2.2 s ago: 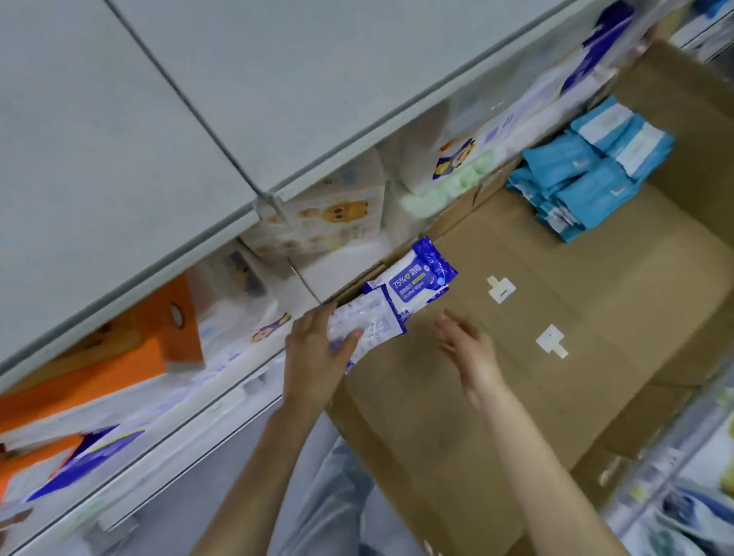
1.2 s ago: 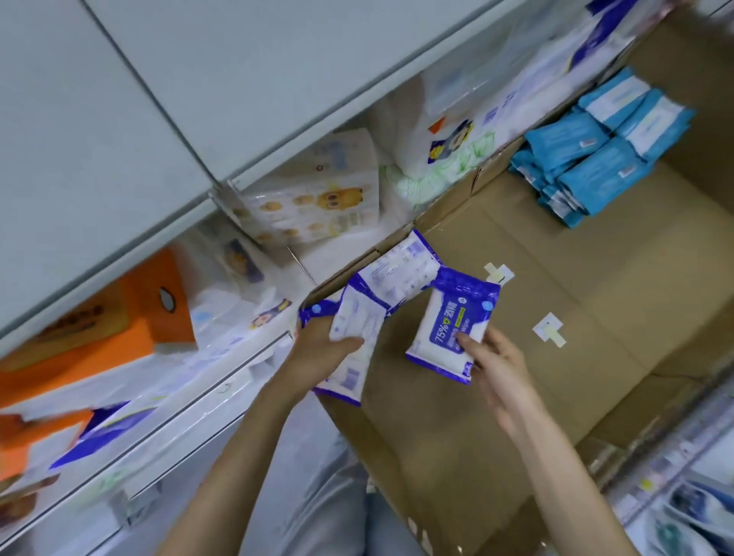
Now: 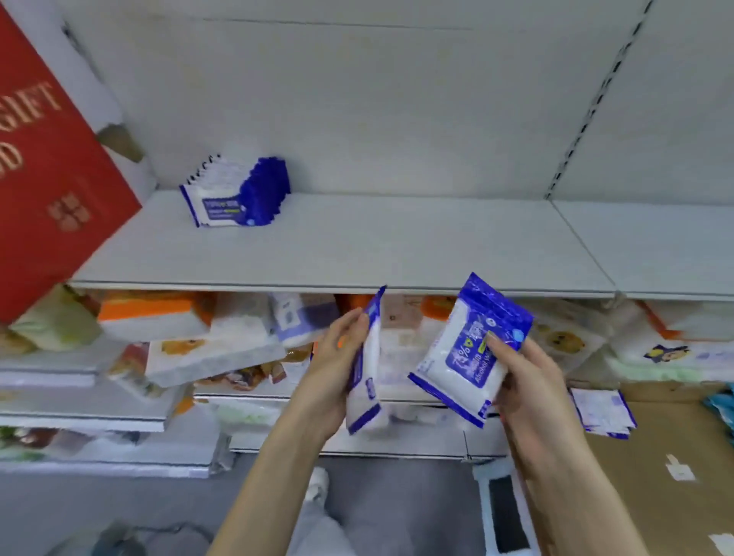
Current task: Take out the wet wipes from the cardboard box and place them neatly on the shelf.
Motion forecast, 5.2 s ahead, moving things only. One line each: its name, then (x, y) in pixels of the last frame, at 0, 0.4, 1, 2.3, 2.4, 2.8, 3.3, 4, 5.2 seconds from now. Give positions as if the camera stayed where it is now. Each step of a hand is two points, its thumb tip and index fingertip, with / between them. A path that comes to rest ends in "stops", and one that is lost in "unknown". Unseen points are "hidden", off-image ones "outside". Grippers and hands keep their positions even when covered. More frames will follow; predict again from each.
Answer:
blue and white alcohol wipes pack: (473, 350) (370, 246) (360, 231) (332, 178) stops
blue and white alcohol wipes pack: (366, 361) (259, 264) (251, 258) (283, 227) (301, 212) (332, 183) (332, 181) (320, 207) (320, 207)
left hand: (368, 317)/(374, 320) (247, 243)/(247, 239) (245, 229)/(250, 229) (277, 219)/(271, 208) (292, 207)/(289, 194) (315, 162)/(315, 150) (303, 185)/(308, 169) (381, 360)/(374, 336) (570, 413)/(557, 398)
right hand: (485, 341)/(479, 324) (370, 257)/(379, 244) (365, 238)/(373, 230) (310, 202)/(307, 197) (306, 214)/(307, 203) (341, 197)/(342, 184) (336, 187)/(355, 177) (431, 357)/(451, 332) (610, 417)/(607, 396)

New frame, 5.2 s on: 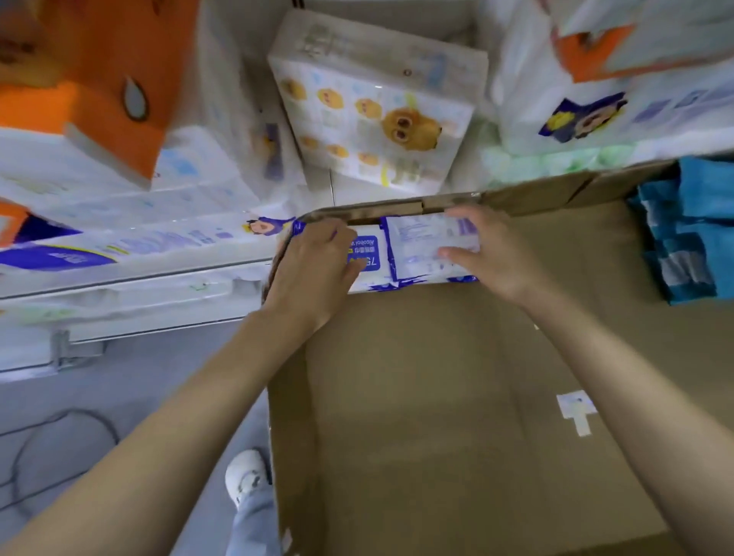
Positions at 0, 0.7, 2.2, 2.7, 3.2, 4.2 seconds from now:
blue and white alcohol wipes pack: (350, 252) (351, 299) hidden hidden hidden hidden
blue and white alcohol wipes pack: (430, 246) (459, 276) hidden hidden hidden hidden
left hand: (360, 260)/(349, 234) (350, 280)/(343, 286) unknown
right hand: (440, 249)/(447, 213) (451, 276)/(462, 284) unknown

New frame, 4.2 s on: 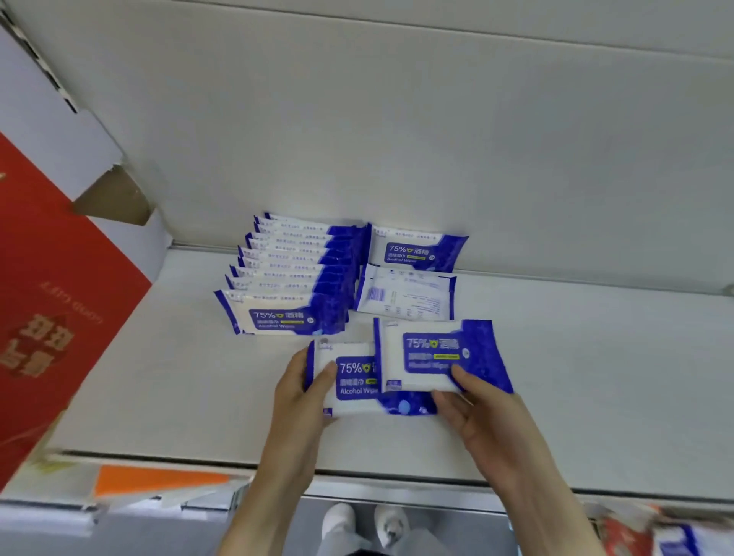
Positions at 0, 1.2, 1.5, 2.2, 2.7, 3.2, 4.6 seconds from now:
blue and white alcohol wipes pack: (406, 293) (416, 260) (417, 256) (426, 248) (426, 248) (426, 248) hidden
blue and white alcohol wipes pack: (365, 381) (299, 364) (296, 365) (307, 363) (340, 359) (392, 343) (418, 271)
blue and white alcohol wipes pack: (442, 355) (365, 374) (364, 375) (376, 368) (445, 289) (421, 261) hidden
left hand: (336, 359)/(333, 336) (323, 366)/(300, 352) (323, 365)/(300, 355) (336, 363)/(311, 348) (319, 352)/(306, 341) (366, 335)/(357, 321) outside
right hand: (448, 371)/(443, 353) (432, 248)/(449, 254) (435, 235)/(451, 242) (434, 282)/(454, 273) (458, 295)/(477, 286) (460, 264)/(487, 255) outside

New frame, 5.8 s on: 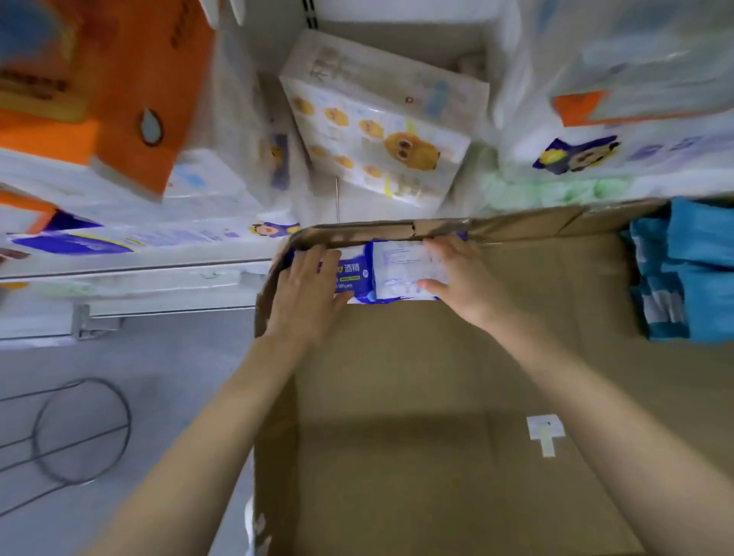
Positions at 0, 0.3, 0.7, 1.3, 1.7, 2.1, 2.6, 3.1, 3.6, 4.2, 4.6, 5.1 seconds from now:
blue and white alcohol wipes pack: (342, 275) (348, 280) (305, 390) outside hidden hidden outside outside outside outside outside outside
blue and white alcohol wipes pack: (413, 269) (423, 276) (389, 387) hidden hidden hidden hidden outside outside stops
left hand: (351, 288)/(335, 247) (337, 318)/(323, 287) (297, 392)/(304, 378) unknown
right hand: (419, 282)/(426, 245) (430, 298)/(450, 261) (391, 377)/(383, 366) outside unknown

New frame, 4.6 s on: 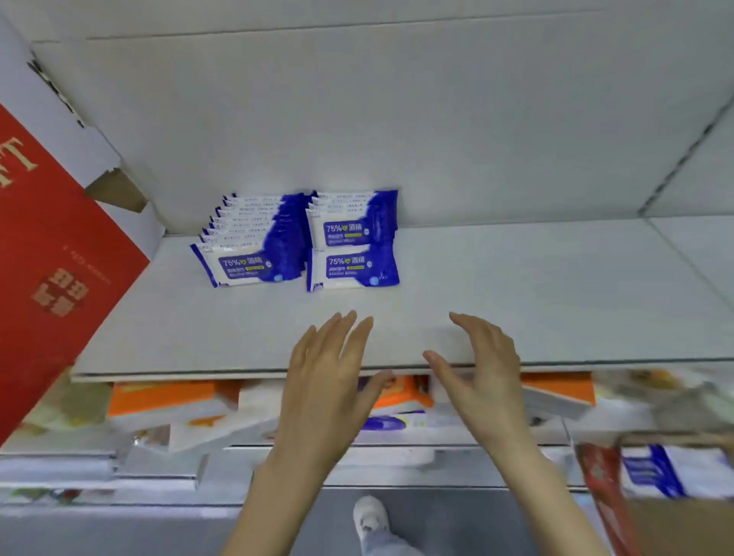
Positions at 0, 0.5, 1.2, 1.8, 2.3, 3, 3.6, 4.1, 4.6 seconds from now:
blue and white alcohol wipes pack: (649, 471) (649, 471) (649, 471) (644, 464) (673, 470) outside outside outside (252, 358)
blue and white alcohol wipes pack: (703, 472) (703, 472) (703, 472) (700, 465) outside outside outside (436, 534) (321, 360)
left hand: (386, 369)/(366, 323) outside outside/(703, 536) (649, 476)/(601, 455) (669, 468)/(643, 454) outside outside (371, 547)/(369, 513) (291, 354)/(280, 343)
right hand: (427, 349)/(449, 317) outside outside (713, 468)/(721, 479) outside outside outside (436, 507)/(440, 453) (349, 305)/(346, 285)

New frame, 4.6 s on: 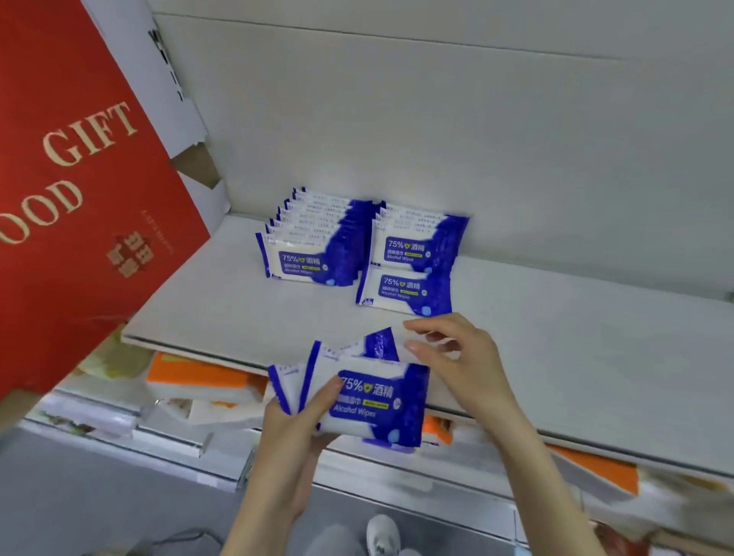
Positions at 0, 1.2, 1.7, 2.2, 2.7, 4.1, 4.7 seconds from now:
blue and white alcohol wipes pack: (404, 289) (415, 278) (420, 246) (421, 243) (411, 244) hidden hidden
blue and white alcohol wipes pack: (300, 378) (363, 277) (414, 254) (416, 249) (409, 255) hidden hidden
blue and white alcohol wipes pack: (367, 395) (397, 283) (421, 249) (428, 238) (420, 244) (494, 401) hidden
left hand: (339, 385)/(328, 365) (380, 288)/(365, 264) (386, 286)/(366, 238) (385, 281)/(371, 244) (392, 285)/(382, 273) outside outside
right hand: (404, 343)/(408, 323) (403, 340)/(425, 288) (428, 284)/(452, 244) (439, 274)/(460, 238) (414, 275)/(448, 246) outside outside

